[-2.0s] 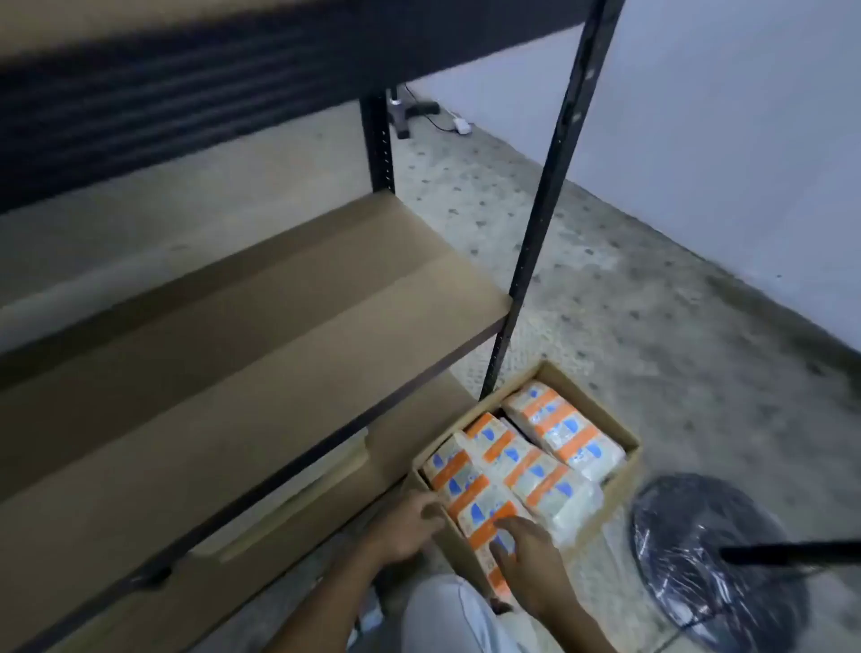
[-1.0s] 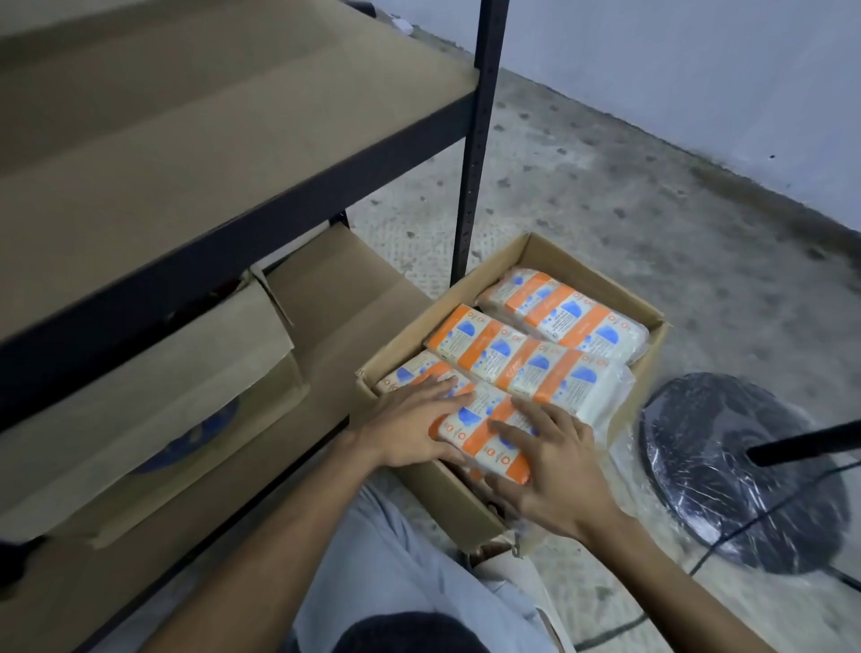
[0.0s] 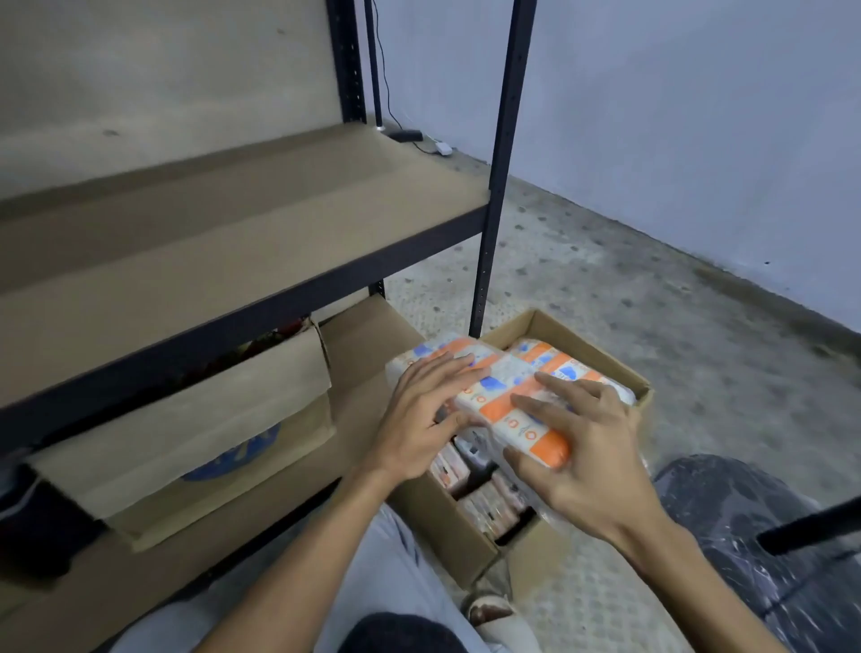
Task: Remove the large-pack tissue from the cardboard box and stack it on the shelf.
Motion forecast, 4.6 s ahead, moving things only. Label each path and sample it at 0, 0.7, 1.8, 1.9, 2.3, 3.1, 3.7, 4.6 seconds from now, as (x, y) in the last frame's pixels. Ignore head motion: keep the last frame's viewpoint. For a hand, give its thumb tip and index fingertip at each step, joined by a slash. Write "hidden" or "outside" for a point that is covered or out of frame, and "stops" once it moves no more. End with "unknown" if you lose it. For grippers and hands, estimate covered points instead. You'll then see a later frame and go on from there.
large orange-and-white tissue pack: (482, 397) (397, 203) (291, 181) (290, 182) (308, 164) (365, 124) stops
left hand: (485, 408)/(484, 364) (396, 218)/(402, 162) (270, 236)/(249, 217) (270, 236)/(249, 215) (278, 230)/(260, 210) (318, 202)/(300, 185) stops
right hand: (508, 450)/(507, 402) (428, 258)/(433, 208) (295, 243)/(306, 187) (301, 241)/(305, 188) (322, 219)/(324, 170) (371, 163)/(377, 125) (370, 158)/(375, 120) (376, 165)/(383, 119)

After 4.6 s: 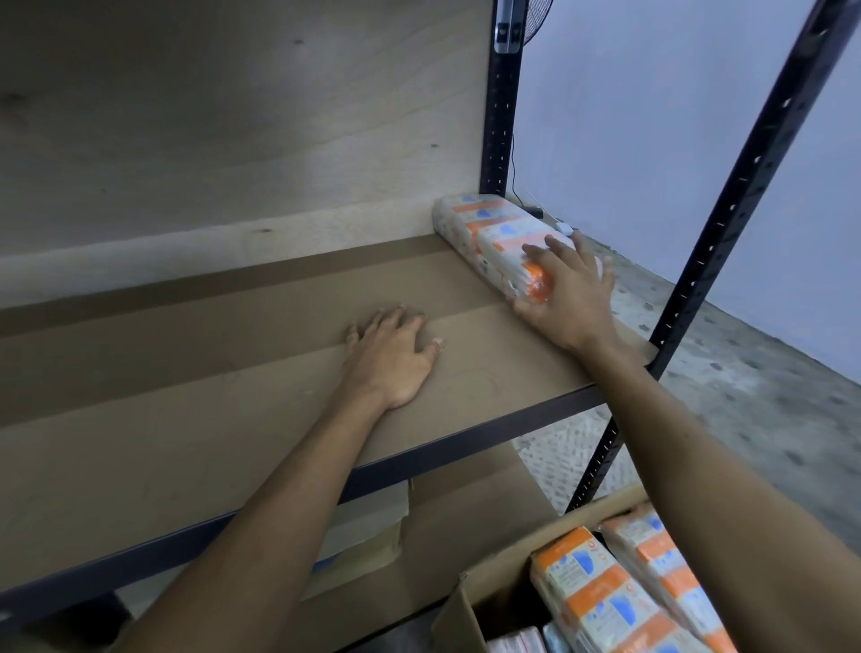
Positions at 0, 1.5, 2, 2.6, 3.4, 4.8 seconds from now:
large orange-and-white tissue pack: (503, 244) (511, 267) stops
large orange-and-white tissue pack: (605, 602) (645, 642) (649, 634) (652, 639) (767, 541) (407, 336)
left hand: (439, 333)/(424, 308) outside/(621, 606) (613, 647)/(634, 601) (631, 622)/(629, 593) (736, 564)/(732, 506) (356, 380)/(334, 337)
right hand: (511, 297)/(528, 247) outside outside outside outside (419, 381)/(449, 317)

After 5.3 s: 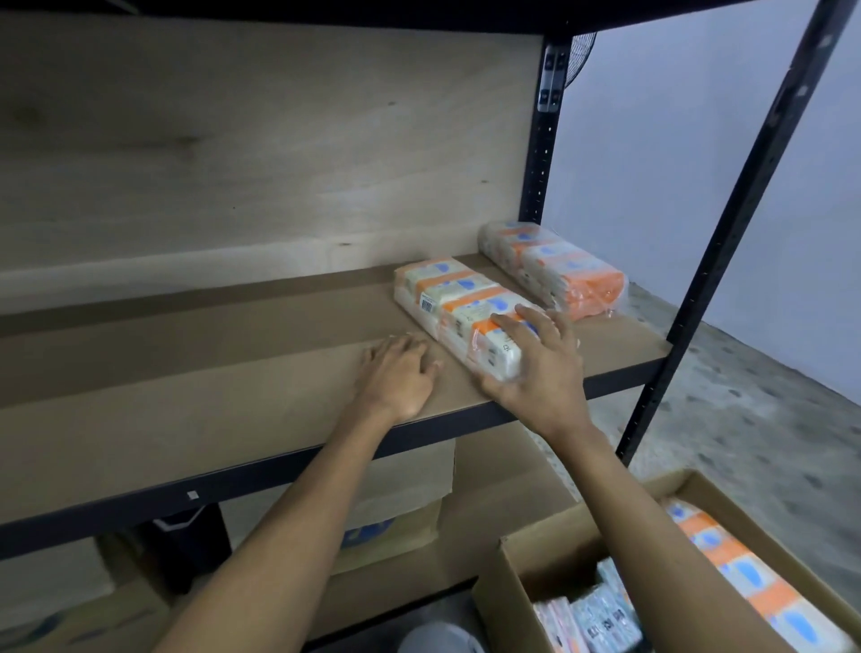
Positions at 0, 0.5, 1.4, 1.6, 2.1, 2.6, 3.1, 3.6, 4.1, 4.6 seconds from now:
large orange-and-white tissue pack: (467, 314) (462, 307) (543, 237) (550, 234) (540, 230) (541, 229) (541, 228) (544, 228) (553, 230) (553, 230)
left hand: (438, 356)/(425, 335) (439, 358)/(427, 336) (490, 329)/(477, 313) (490, 327)/(478, 310) (490, 328)/(479, 310) (490, 328)/(479, 310) (490, 328)/(479, 310) (490, 329)/(478, 313) (544, 381)/(544, 352) (652, 538)/(659, 500)
right hand: (478, 371)/(498, 317) (475, 352)/(492, 311) (568, 263)/(586, 230) (576, 257)/(592, 226) (555, 259)/(575, 224) (553, 258)/(573, 223) (553, 259)/(576, 221) (578, 258)/(592, 223) (584, 374)/(578, 345) (680, 578)/(672, 543)

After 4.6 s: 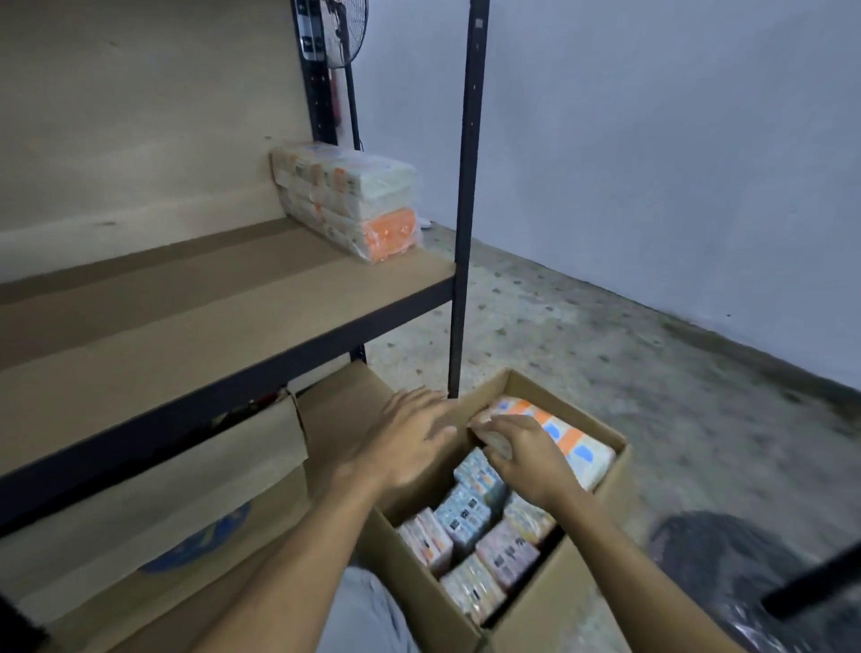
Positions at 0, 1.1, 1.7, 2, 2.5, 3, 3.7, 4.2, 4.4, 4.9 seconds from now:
large orange-and-white tissue pack: (554, 442) (538, 453) (526, 449) (515, 436) (495, 366) (387, 297) (293, 284) (263, 286) (268, 283) (267, 274)
left hand: (457, 422)/(462, 391) (532, 448)/(537, 411) (530, 430)/(530, 408) (522, 423)/(516, 401) (500, 386)/(495, 340) (369, 313)/(371, 263) (232, 288)/(226, 243) (212, 318)/(199, 297) stops
right hand: (487, 447)/(481, 423) (539, 467)/(548, 419) (545, 446)/(548, 431) (537, 443)/(542, 422) (526, 406)/(532, 366) (403, 338)/(410, 289) (262, 315)/(271, 272) (243, 316)/(256, 252) (246, 324)/(254, 259) (242, 312)/(246, 267)

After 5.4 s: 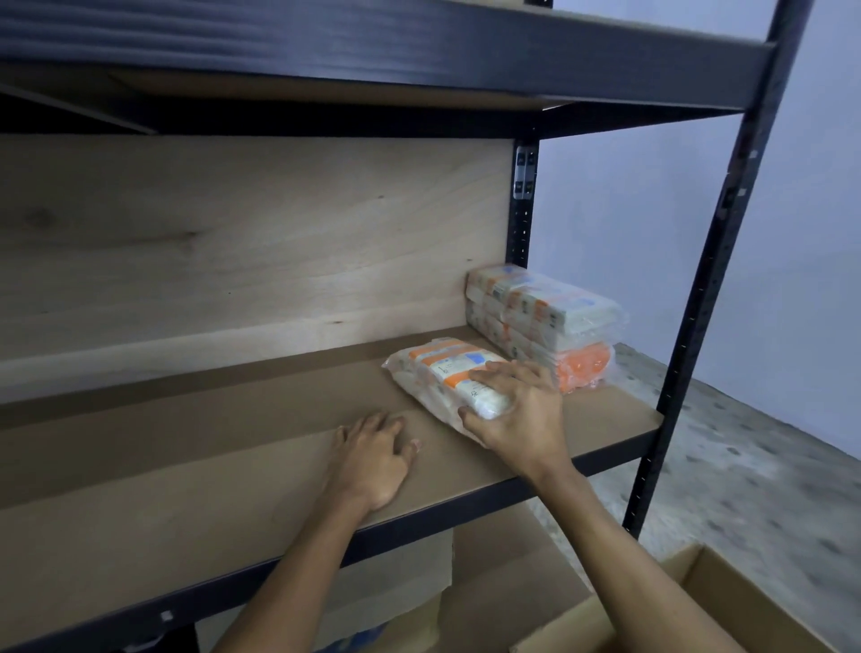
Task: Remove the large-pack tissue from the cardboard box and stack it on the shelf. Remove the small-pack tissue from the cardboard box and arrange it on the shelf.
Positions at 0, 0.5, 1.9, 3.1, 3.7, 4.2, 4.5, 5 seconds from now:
large orange-and-white tissue pack: (457, 381) (505, 296) (523, 271) (526, 269) (535, 268) stops
left hand: (416, 434)/(405, 410) (447, 413)/(435, 390) (479, 404)/(468, 384) (478, 404)/(468, 384) (529, 437)/(524, 413) outside/(636, 623) outside outside
right hand: (463, 409)/(472, 376) (527, 315)/(537, 281) (535, 286)/(542, 256) (547, 281)/(551, 254) (602, 408)/(593, 379) outside/(649, 643) outside outside

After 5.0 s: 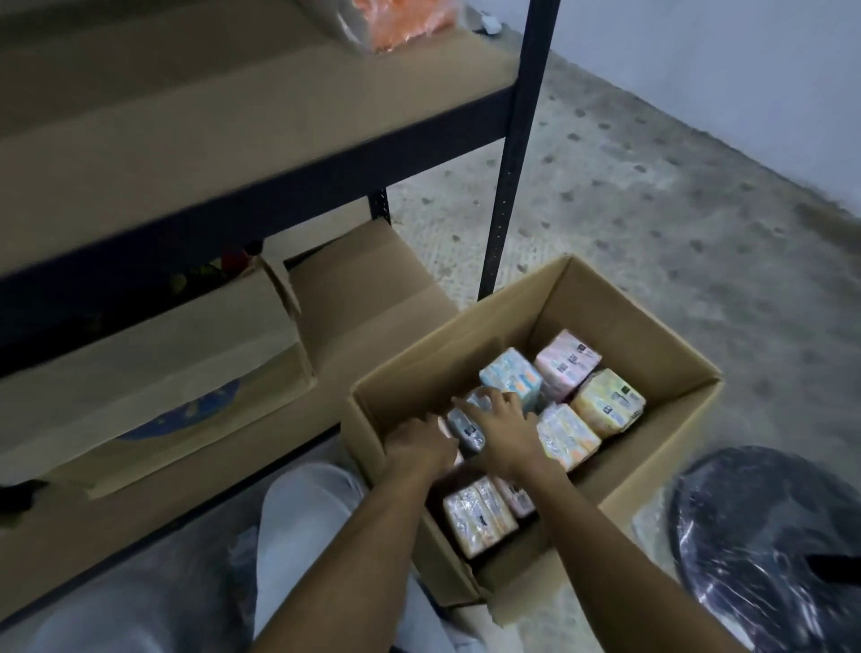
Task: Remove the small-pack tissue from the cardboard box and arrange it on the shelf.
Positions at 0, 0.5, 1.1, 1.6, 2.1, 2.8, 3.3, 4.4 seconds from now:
small pink tissue pack: (441, 442) (447, 432) (441, 420) (428, 416) (393, 429) hidden hidden outside
small blue tissue pack: (471, 423) (480, 416) (485, 420) (496, 409) (547, 386) (720, 26) outside (88, 49)
left hand: (454, 433)/(432, 416) (471, 427)/(435, 404) (461, 409)/(443, 401) (457, 398)/(436, 378) (405, 396)/(395, 342) unknown
right hand: (465, 459)/(456, 396) (473, 425)/(475, 393) (485, 420)/(480, 381) (499, 411)/(501, 361) (559, 399)/(582, 339) unknown

